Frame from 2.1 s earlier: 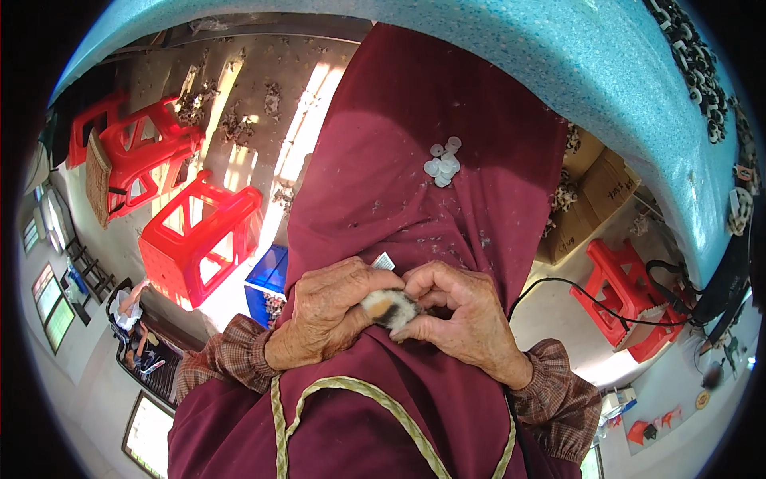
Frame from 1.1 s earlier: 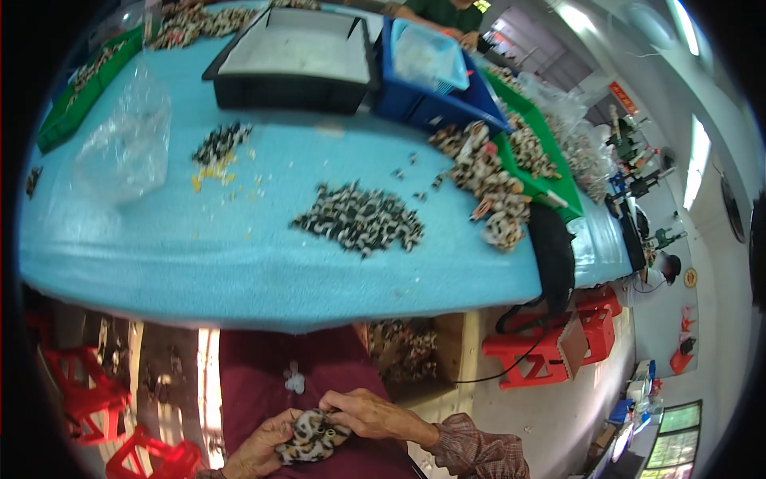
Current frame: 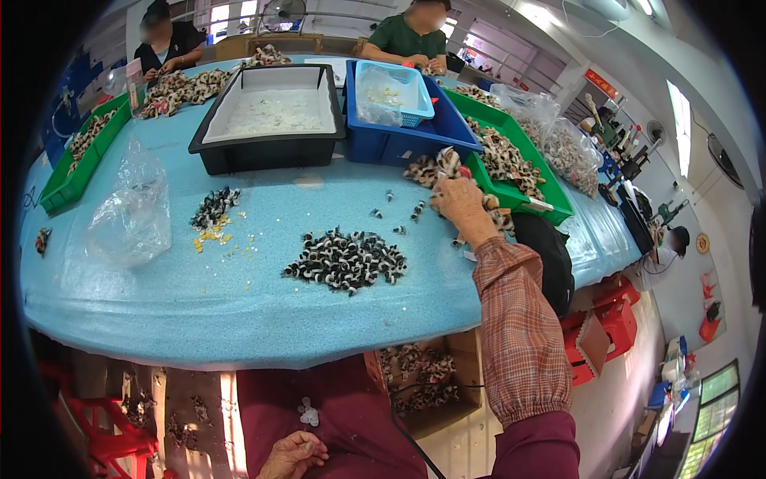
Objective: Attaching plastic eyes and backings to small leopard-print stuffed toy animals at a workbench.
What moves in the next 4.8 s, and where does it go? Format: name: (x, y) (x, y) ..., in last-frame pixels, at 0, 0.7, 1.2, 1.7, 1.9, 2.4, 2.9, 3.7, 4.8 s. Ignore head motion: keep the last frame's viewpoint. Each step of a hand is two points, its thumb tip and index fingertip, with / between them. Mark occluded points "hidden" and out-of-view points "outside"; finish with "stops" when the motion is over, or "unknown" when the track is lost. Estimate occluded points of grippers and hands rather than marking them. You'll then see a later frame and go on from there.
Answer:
leopard-print plush toy with orange loop: (448, 168) (403, 338) (327, 425) (302, 419) (314, 420) (317, 449) (316, 444) (326, 449) (321, 450)
left hand: (309, 442)/(316, 442) (333, 450)/(310, 379) (319, 433)/(299, 405) (301, 433)/(282, 417) (308, 446)/(299, 430) (316, 449)/(301, 439) (310, 442)/(305, 445) (311, 447)/(314, 458) (322, 455)/(307, 437)
right hand: (435, 200)/(439, 185) (431, 330)/(430, 295) (336, 402)/(325, 395) (323, 432)/(316, 416) (322, 418)/(316, 409) (320, 447)/(309, 431) (314, 460)/(305, 432) (326, 454)/(321, 439) (327, 452)/(321, 436)

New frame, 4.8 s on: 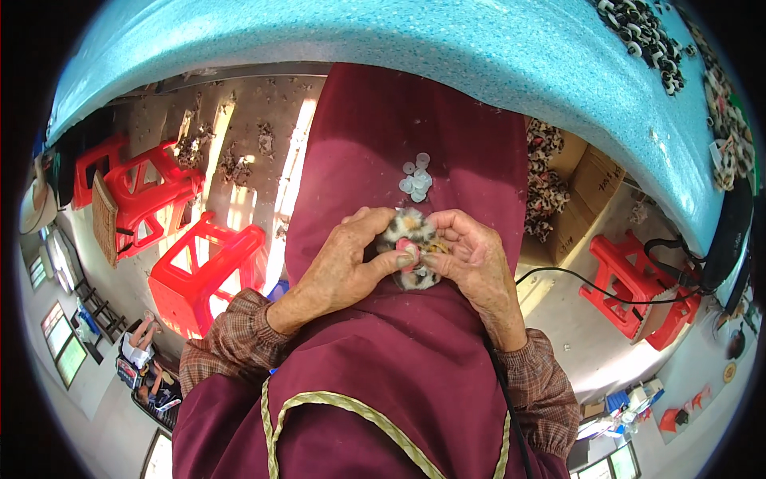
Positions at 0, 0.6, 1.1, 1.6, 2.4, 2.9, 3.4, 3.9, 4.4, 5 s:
leopard-print plush toy with orange loop: (412, 249) (415, 257) (419, 257) (421, 265) (415, 262) (423, 257) (421, 256) (417, 246) stops
left hand: (411, 260)/(402, 219) (413, 280)/(417, 236) (405, 273)/(385, 247) (396, 260)/(396, 257) (397, 252)/(399, 265) (395, 255)/(399, 250) (395, 260)/(394, 267) (385, 246)/(387, 253) (416, 256)/(410, 216) (422, 250)/(415, 210)
right hand: (420, 255)/(422, 226) (426, 245)/(422, 227) (413, 268)/(415, 239) (405, 279)/(416, 242) (402, 270)/(409, 235) (421, 259)/(414, 233) (411, 255)/(420, 235) (414, 259)/(417, 226) (419, 259)/(421, 223) (437, 246)/(441, 247)

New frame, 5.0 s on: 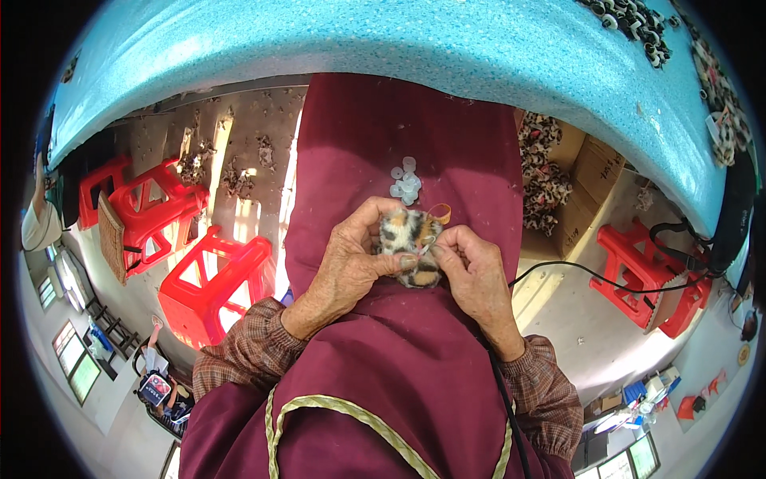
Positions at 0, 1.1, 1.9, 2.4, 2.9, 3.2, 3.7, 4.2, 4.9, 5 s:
leopard-print plush toy with orange loop: (410, 244) (410, 250) (422, 236) (413, 247) (401, 256) (413, 245) (417, 254) (402, 264) (394, 264) (392, 262)
left hand: (416, 252)/(407, 212) (412, 247)/(400, 231) (420, 240)/(419, 210) (408, 212)/(416, 218) (386, 193)/(408, 216) (393, 223)/(379, 198) (426, 283)/(429, 232) (400, 217)/(421, 231) (386, 226)/(403, 230) (383, 228)/(401, 233)
right hand: (433, 247)/(438, 248) (437, 251)/(442, 256) (425, 266)/(432, 270) (448, 252)/(452, 218) (436, 252)/(432, 239) (437, 254)/(436, 227) (446, 250)/(445, 222) (439, 229)/(441, 230) (525, 214)/(524, 202) (555, 193)/(553, 182)

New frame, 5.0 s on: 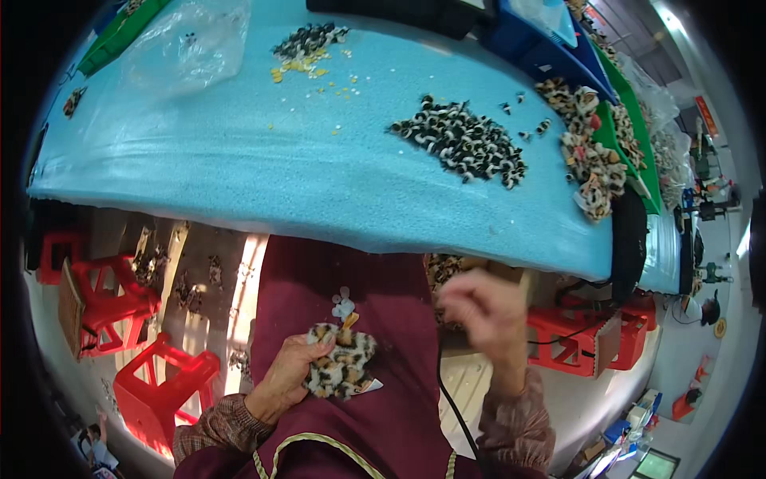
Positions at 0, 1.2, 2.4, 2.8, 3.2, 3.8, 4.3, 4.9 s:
leopard-print plush toy with orange loop: (340, 360) (334, 358) (339, 358) (347, 369) (354, 385) (334, 411) (347, 410) (348, 408)
black plastic toy eye: hidden (480, 182) (355, 357) hidden hidden hidden hidden hidden
left hand: (331, 336)/(344, 339) (324, 334)/(334, 332) (339, 342)/(345, 337) (358, 377)/(347, 351) (350, 387)/(353, 367) (340, 409)/(334, 388) (344, 410)/(350, 396) (347, 414)/(349, 396)
right hand: (444, 294)/(441, 287) (467, 190)/(482, 177) (357, 359)/(354, 349) (363, 363)/(359, 358) (365, 369)/(358, 350) (353, 413)/(357, 403) (357, 280)/(350, 276) (365, 281)/(360, 277)

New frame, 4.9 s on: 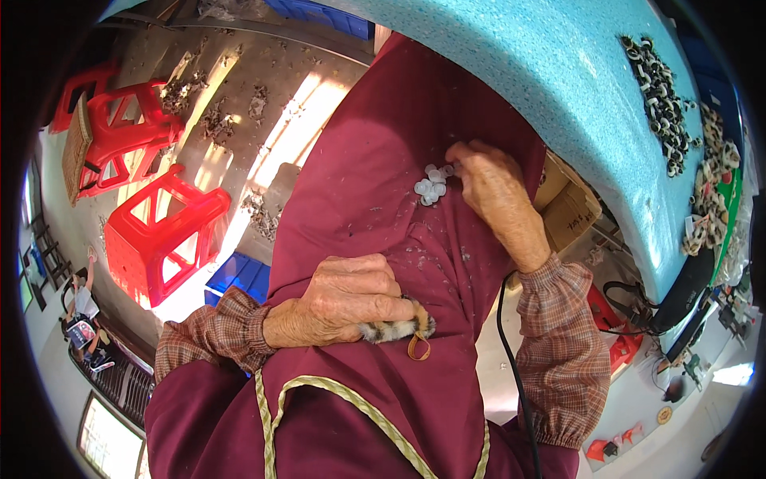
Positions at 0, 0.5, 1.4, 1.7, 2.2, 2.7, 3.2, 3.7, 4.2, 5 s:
leopard-print plush toy with orange loop: (399, 325) (395, 328) (381, 321) (379, 302) (383, 297) (391, 274) (400, 269) (399, 268) (399, 269) (386, 228)
translucent white plastic backing: (455, 169) (399, 277) (384, 286) (388, 276) hidden hidden hidden hidden hidden hidden
left hand: (393, 330)/(408, 310) (379, 327)/(404, 317) (368, 325)/(397, 301) (398, 300)/(395, 255) (389, 287)/(397, 261) (396, 266)/(401, 248) (407, 293)/(413, 246) (409, 280)/(418, 247) (410, 272)/(421, 243) (394, 234)/(403, 204)
right hand: (459, 168)/(453, 160) (406, 265)/(393, 268) (396, 278)/(384, 279) (398, 280)/(391, 274) (397, 301)/(404, 282) (414, 269)/(422, 253) (431, 221)/(435, 212) (439, 236)/(429, 251) (438, 238)/(435, 241) (636, 129)/(643, 122)

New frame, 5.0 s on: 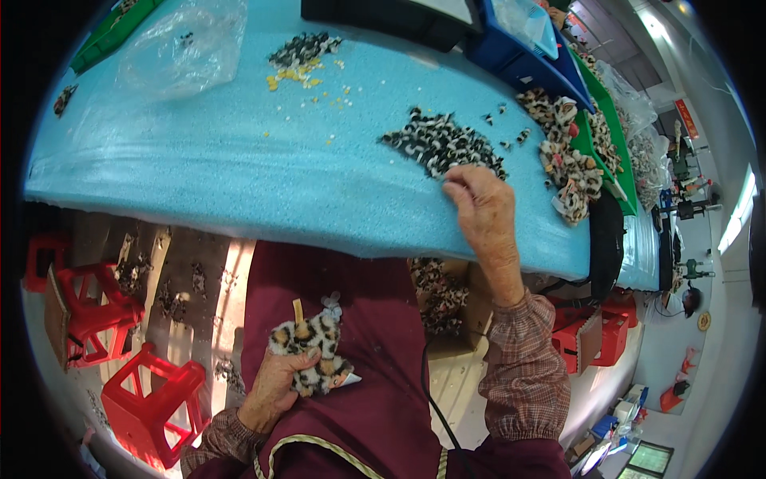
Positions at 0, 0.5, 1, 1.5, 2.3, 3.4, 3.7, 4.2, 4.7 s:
leopard-print plush toy with orange loop: (311, 351) (318, 347) (324, 349) (326, 365) (332, 384) (319, 412) (318, 407) stops
black plastic toy eye: hidden (386, 324) (343, 350) hidden hidden hidden hidden hidden hidden
left hand: (316, 352)/(317, 330) (322, 349)/(320, 326) (331, 354)/(325, 331) (338, 370)/(323, 350) (337, 387)/(332, 362) (325, 421)/(320, 407) (321, 421)/(316, 410) (321, 421)/(316, 412) (317, 416)/(310, 411)
right hand: (448, 182)/(451, 172) (390, 321)/(382, 309) (347, 348)/(342, 340) (344, 355)/(340, 352) (345, 372)/(342, 362) (340, 422)/(340, 419) (337, 427)/(341, 424) stops

